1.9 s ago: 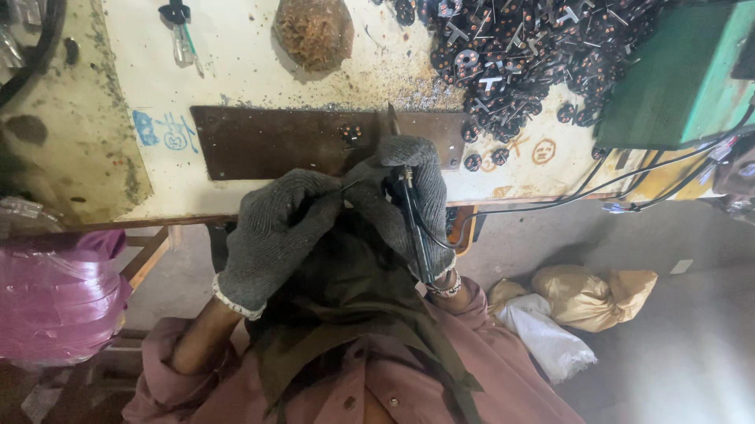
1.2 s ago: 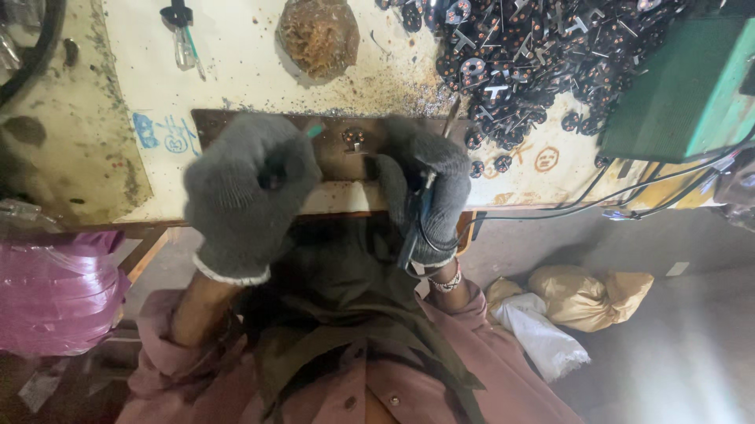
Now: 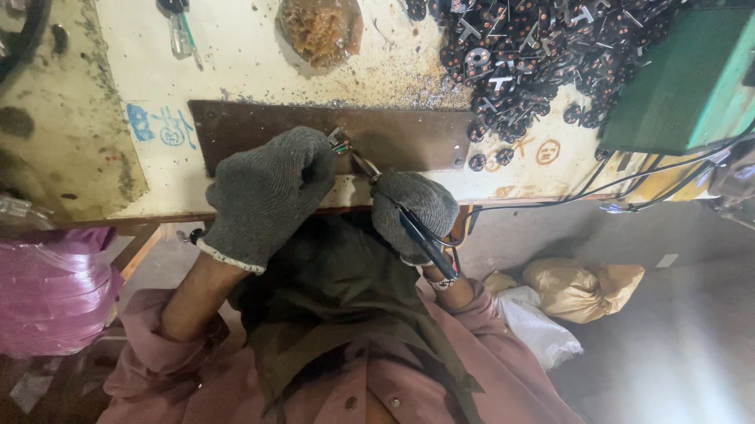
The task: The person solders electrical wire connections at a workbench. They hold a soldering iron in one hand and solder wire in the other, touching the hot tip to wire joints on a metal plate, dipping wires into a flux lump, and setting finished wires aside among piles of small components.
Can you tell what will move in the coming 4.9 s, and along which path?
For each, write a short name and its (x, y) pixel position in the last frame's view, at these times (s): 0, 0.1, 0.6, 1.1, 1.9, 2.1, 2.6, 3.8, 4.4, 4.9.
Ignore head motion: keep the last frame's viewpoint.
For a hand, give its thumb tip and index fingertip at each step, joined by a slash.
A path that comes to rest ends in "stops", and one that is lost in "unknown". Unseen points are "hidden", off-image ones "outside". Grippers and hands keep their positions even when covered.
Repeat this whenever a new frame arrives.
soldering iron: (399, 210) (395, 206) (395, 206) (396, 203) (419, 185) (476, 214) (358, 213) (395, 224) (414, 185) (427, 194)
black cable with red and green wires: (301, 168) (300, 168) (301, 174) (303, 171) (304, 167) (304, 168) (313, 165) (325, 178) (331, 175) (254, 38)
small round black connector with metal tab: (340, 141) (340, 141) (340, 141) (340, 141) (345, 145) (346, 145) (353, 154) (348, 162) (352, 153) (353, 158)
left hand: (328, 165)/(317, 155) (330, 165)/(318, 155) (338, 157)/(330, 147) (336, 159)/(328, 148) (336, 152)/(327, 153) (333, 150)/(325, 154) (336, 146)/(322, 147) (327, 191)/(330, 178) (336, 181)/(337, 173) (274, 37)/(269, 42)
right hand: (383, 212)/(385, 186) (379, 211)/(383, 186) (390, 202)/(391, 178) (366, 203)/(374, 182) (389, 176)/(394, 157) (426, 195)/(416, 188) (347, 194)/(348, 176) (356, 208)/(349, 188) (375, 181)/(400, 150) (382, 168)/(392, 163)

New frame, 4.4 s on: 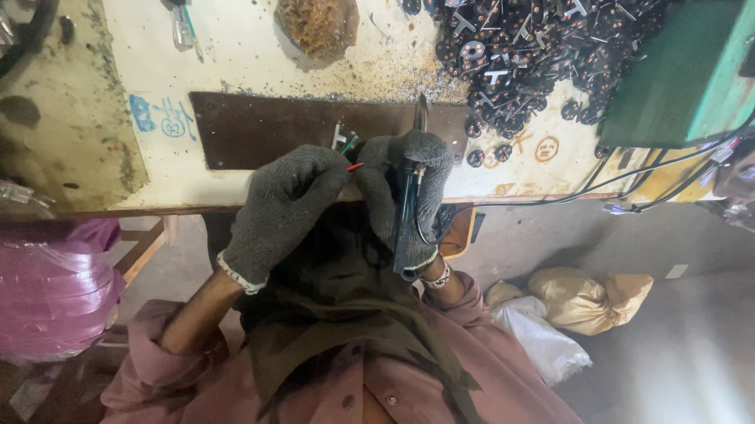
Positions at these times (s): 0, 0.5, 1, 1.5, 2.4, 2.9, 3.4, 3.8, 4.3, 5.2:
soldering iron: (413, 183) (426, 191) (387, 191) (388, 192) (409, 211) (390, 219) (399, 212) (398, 213) (396, 211) (455, 192)
black cable with red and green wires: (330, 172) (253, 30) (325, 186) (335, 184) (304, 175) (307, 178) (306, 178) (306, 179) (304, 175) (276, 173)
small round black connector with metal tab: (347, 139) (344, 146) (342, 153) (343, 151) (345, 149) (345, 147) (347, 147) (347, 152) (347, 148) (309, 144)
left hand: (335, 177)/(337, 170) (273, 29)/(268, 34) (324, 186)/(324, 173) (340, 187)/(337, 170) (330, 157)/(328, 157) (339, 161)/(330, 160) (339, 164)/(331, 160) (339, 171)/(335, 160) (339, 168)/(333, 159) (294, 149)/(295, 158)
right hand: (374, 179)/(399, 148) (381, 165)/(391, 161) (343, 170)/(367, 149) (356, 172)/(368, 149) (386, 194)/(391, 174) (366, 198)/(374, 187) (371, 192)/(378, 182) (374, 197)/(379, 187) (379, 193)/(385, 178) (431, 156)/(429, 142)

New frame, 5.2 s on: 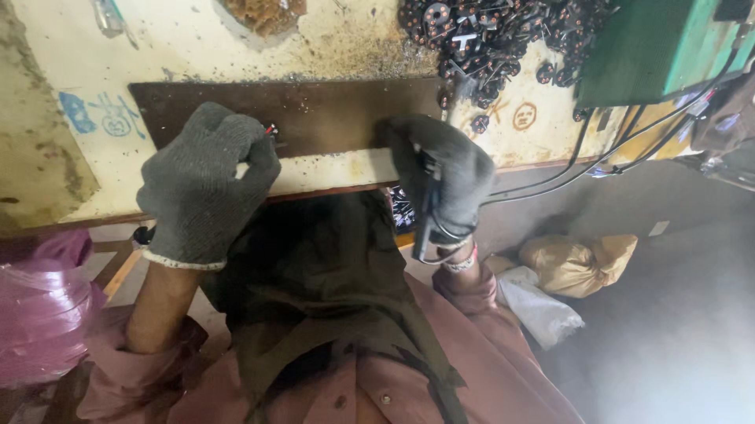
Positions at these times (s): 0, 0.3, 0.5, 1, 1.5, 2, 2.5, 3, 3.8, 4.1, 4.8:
soldering iron: (432, 167) (377, 175) (337, 181) (386, 171) (391, 151) (391, 180) (409, 161) (393, 166) (404, 180) (402, 176) (389, 195)
black cable with red and green wires: (239, 165) (238, 163) (241, 161) (263, 160) (260, 161) (267, 160) (302, 76) hidden hidden hidden hidden
black cable with red and green wires: (104, 2) (104, 2) (104, 2) (104, 2) (104, 2) (104, 2) (104, 2) outside (296, 203) (297, 206) (298, 189)
small round black connector with metal tab: (271, 131) (272, 126) (274, 126) (297, 127) (292, 124) (307, 132) (375, 77) hidden hidden hidden hidden
small round black connector with metal tab: hidden hidden hidden hidden (348, 125) (346, 103) stops
left hand: (257, 137)/(258, 147) (257, 131)/(257, 141) (263, 129)/(258, 143) (286, 142)/(282, 138) (280, 130)/(276, 137) (294, 142)/(289, 145) (275, 124)/(265, 89) outside (272, 239)/(284, 207) (275, 243)/(285, 212) (297, 207)/(298, 177)
right hand: (404, 133)/(400, 117) (354, 143)/(342, 112) (336, 161)/(327, 138) (345, 148)/(351, 138) (347, 118)/(373, 105) (349, 162)/(340, 156) (389, 142)/(387, 132) (366, 145)/(364, 127) (351, 176)/(370, 140) (340, 182)/(347, 160) (330, 188)/(342, 164)

